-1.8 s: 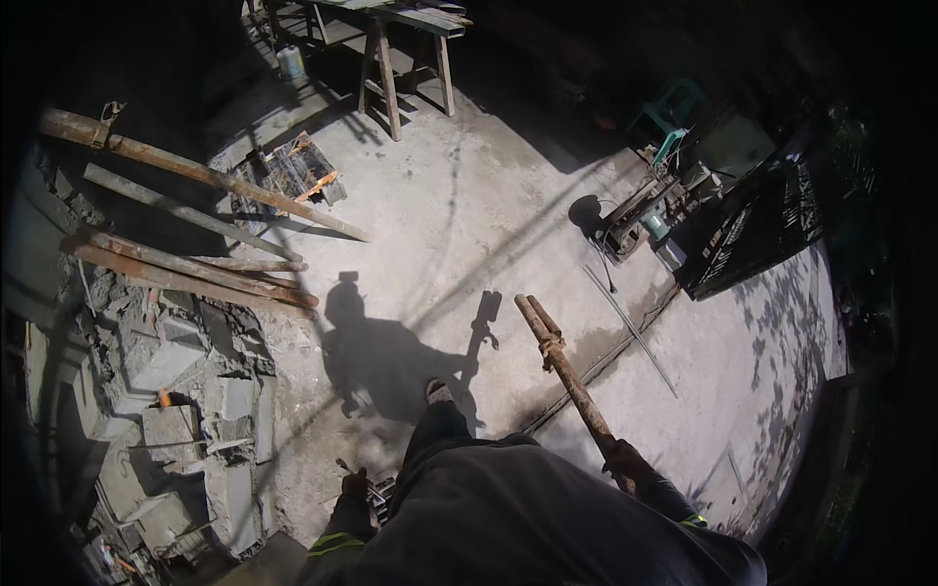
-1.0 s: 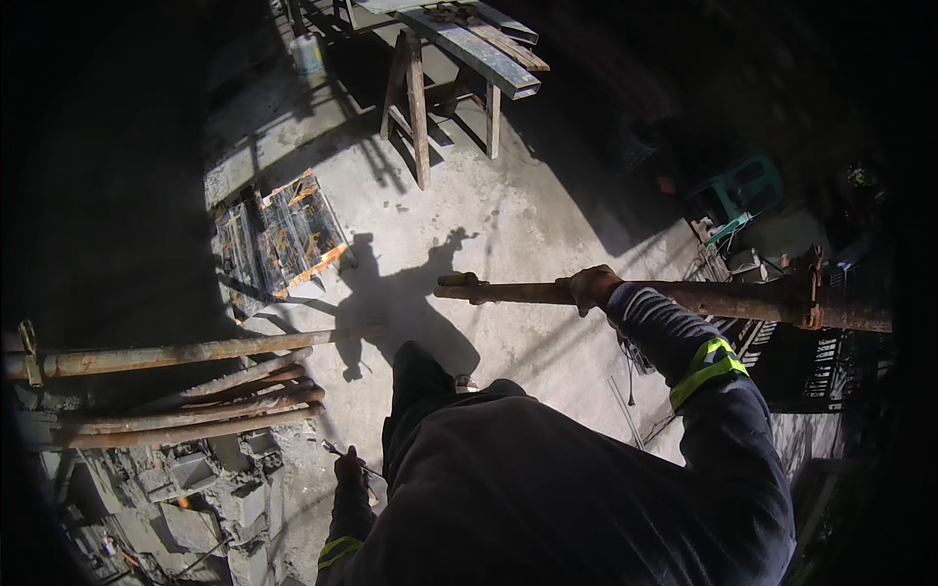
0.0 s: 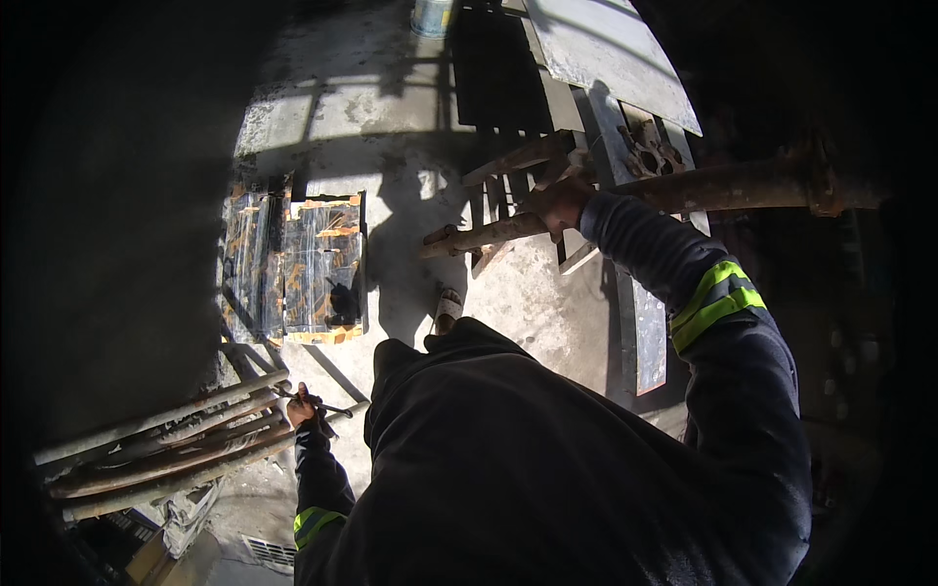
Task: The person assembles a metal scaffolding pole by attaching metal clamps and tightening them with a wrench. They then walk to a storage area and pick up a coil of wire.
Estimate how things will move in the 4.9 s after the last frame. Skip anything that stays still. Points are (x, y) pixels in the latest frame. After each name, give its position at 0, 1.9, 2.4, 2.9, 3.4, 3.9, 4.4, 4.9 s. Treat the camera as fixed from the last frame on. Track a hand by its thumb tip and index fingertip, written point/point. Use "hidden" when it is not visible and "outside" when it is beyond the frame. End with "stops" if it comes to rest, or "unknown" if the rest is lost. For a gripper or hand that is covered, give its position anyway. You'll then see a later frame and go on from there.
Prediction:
rusty scaffolding pole with clamps: (623, 201) (620, 102) (638, 68) (646, 77) (620, 79) (636, 91) (626, 69) (598, 69)
steel combination wrench: (311, 403) (430, 94) (442, 95) (479, 78) (464, 55) (445, 54) (463, 33) (477, 32)
rusty swivel scaffold clamp: (317, 418) (416, 120) (429, 119) (446, 85) (440, 56) (413, 60) (437, 41) (452, 33)
left hand: (301, 381)/(310, 395) (443, 88)/(449, 96) (457, 90)/(464, 88) (493, 77)/(501, 83) (474, 59)/(480, 69) (458, 56)/(462, 65) (470, 40)/(473, 49) (483, 41)/(487, 51)
right hand: (563, 242)/(551, 221) (553, 101)/(544, 95) (563, 90)/(582, 89) (591, 88)/(608, 95) (571, 100)/(596, 109) (601, 97)/(633, 115) (584, 98)/(606, 109) (604, 112)/(630, 136)

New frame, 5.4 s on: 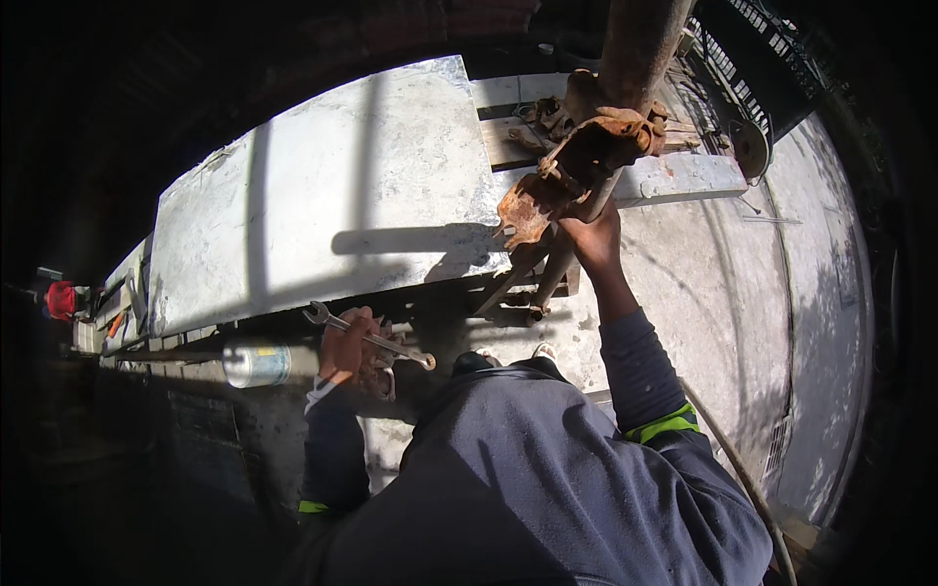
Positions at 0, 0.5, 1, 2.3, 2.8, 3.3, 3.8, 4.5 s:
rusty scaffolding pole with clamps: (594, 198) (579, 193) (580, 213) (572, 205) stops
steel combination wrench: (371, 338) (342, 199) (373, 202) (373, 202) (373, 202) (373, 202) (375, 202) (406, 303)
rusty swivel scaffold clamp: (377, 366) (320, 224) (334, 187) (537, 368) (528, 383) (431, 172) (419, 170) (419, 170)
left hand: (362, 308)/(372, 327) (347, 167)/(338, 187) (364, 150)/(366, 153) (606, 328)/(603, 340) (554, 515)/(567, 494) (403, 520)/(410, 502) (297, 348)/(319, 338) (427, 192)/(447, 153)
right hand: (557, 212)/(575, 180) (541, 219)/(567, 190) (546, 239)/(606, 206) (542, 377)/(540, 360) (539, 376)/(535, 363) (417, 180)/(433, 173) (371, 223)/(383, 218) (422, 336)/(430, 330)

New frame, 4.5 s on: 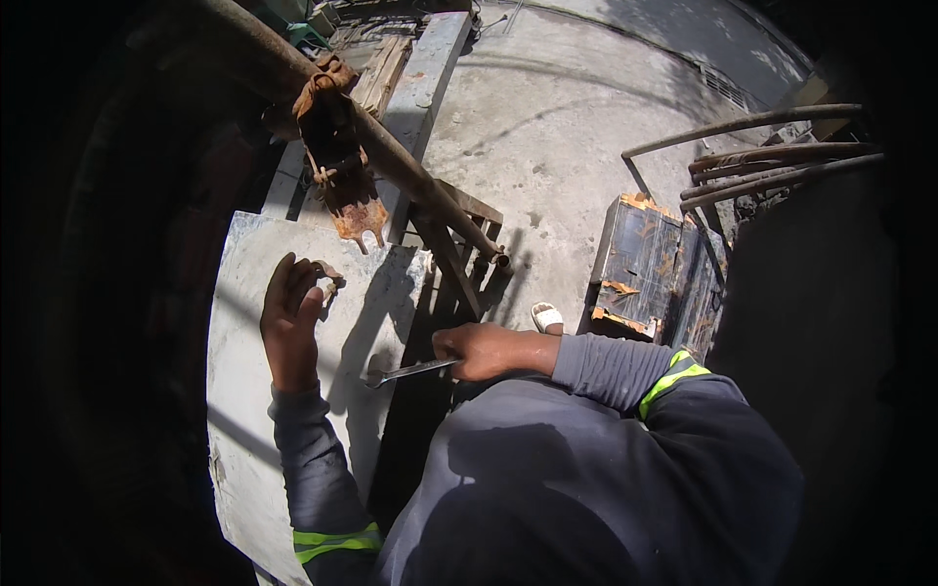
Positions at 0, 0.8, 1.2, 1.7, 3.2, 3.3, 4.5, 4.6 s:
rusty scaffolding pole with clamps: (393, 161) (426, 166) (367, 306) (319, 518) (356, 434) (356, 439) (379, 418) (381, 416)
steel combination wrench: (418, 368) (516, 273) (533, 232) (480, 279) (400, 388) (403, 393) (409, 419) (414, 418)
left hand: (316, 292)/(296, 259) (382, 119)/(365, 124) (154, 425)/(165, 396) (284, 558)/(291, 548) (326, 505)/(313, 502) (344, 480)/(312, 472) (389, 434)/(361, 409) (388, 434)/(361, 408)
right hand: (456, 368)/(455, 358) (529, 262)/(509, 270) (535, 214)/(513, 211) (461, 261)/(435, 260) (376, 394)/(381, 400) (380, 399)/(384, 403) (417, 424)/(411, 407) (418, 423)/(414, 404)

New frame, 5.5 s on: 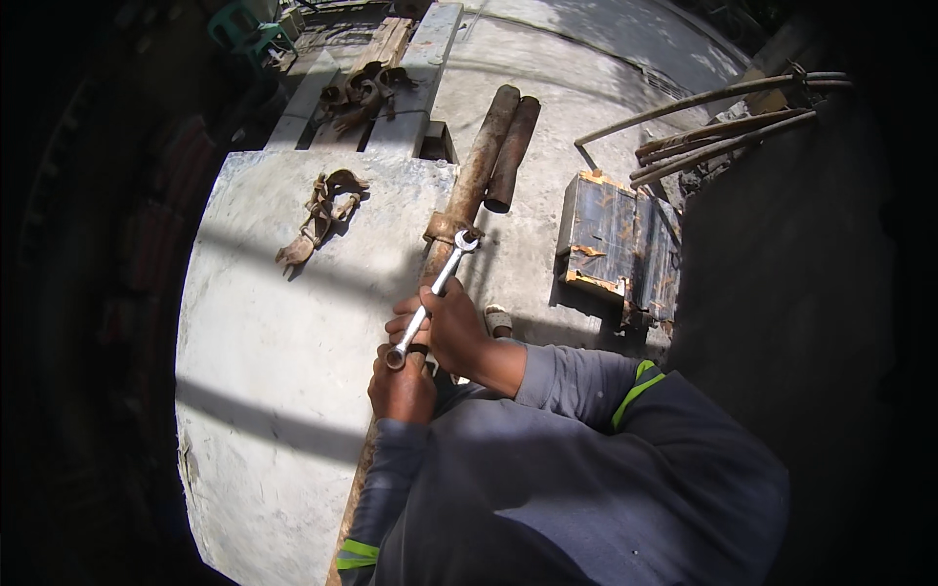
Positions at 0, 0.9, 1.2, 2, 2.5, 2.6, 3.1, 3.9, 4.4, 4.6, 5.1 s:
steel combination wrench: (431, 299) (476, 304) (448, 300) (479, 310) (483, 304) (481, 303) (479, 296) (474, 292) (473, 300) (474, 301) (460, 320)
right hand: (427, 286)/(424, 286) (472, 290)/(463, 294) (448, 284)/(436, 289) (470, 301)/(462, 319) (472, 295)/(469, 315) (468, 295)/(466, 315) (465, 301)/(470, 320) (467, 286)/(463, 312) (473, 286)/(463, 314) (472, 288)/(464, 315) (444, 322)/(455, 352)

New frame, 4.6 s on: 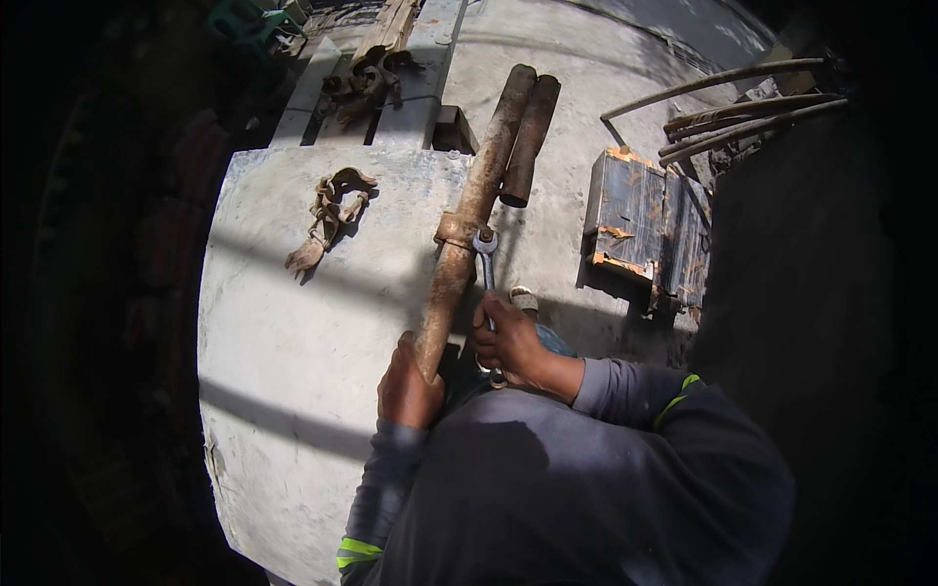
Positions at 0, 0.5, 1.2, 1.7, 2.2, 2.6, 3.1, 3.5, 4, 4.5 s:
rusty scaffolding pole with clamps: (429, 349) (423, 343) (416, 358) (413, 382) (425, 394) (453, 385) (491, 275) (458, 151) (464, 42) (528, 51)
steel combination wrench: (491, 305) (475, 328) (452, 292) (458, 291) (478, 294) (525, 280) (538, 238) (532, 182) (630, 204) (608, 76)
left hand: (431, 373)/(409, 334) (429, 370)/(406, 333) (414, 389)/(383, 362) (381, 525)/(400, 526) (347, 547)/(362, 541) (338, 564)/(349, 552) (339, 499)/(323, 461) (497, 61)/(464, 48) (490, 50)/(470, 37) (547, 59)/(528, 52)
right hand: (489, 291)/(480, 320) (458, 330)/(470, 362) (417, 312)/(432, 307) (415, 314)/(430, 315) (435, 321)/(440, 315) (489, 282)/(485, 290) (526, 209)/(521, 219) (520, 173)/(515, 184) (621, 183)/(618, 192) (600, 76)/(588, 81)

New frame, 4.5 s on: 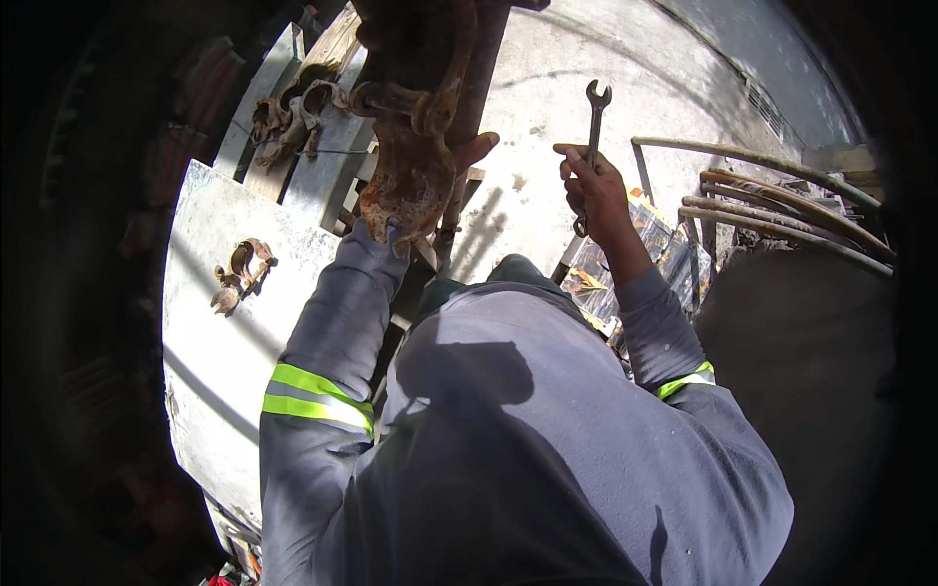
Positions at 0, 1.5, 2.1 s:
rusty scaffolding pole with clamps: (462, 117) (370, 88) (443, 108)
steel combination wrench: (591, 158) (407, 29) (501, 16)
left hand: (484, 135)/(464, 117) (431, 145)/(422, 120) (438, 159)/(420, 122)
right hand: (575, 159)/(560, 156) (338, 38)/(333, 26) (435, 24)/outside

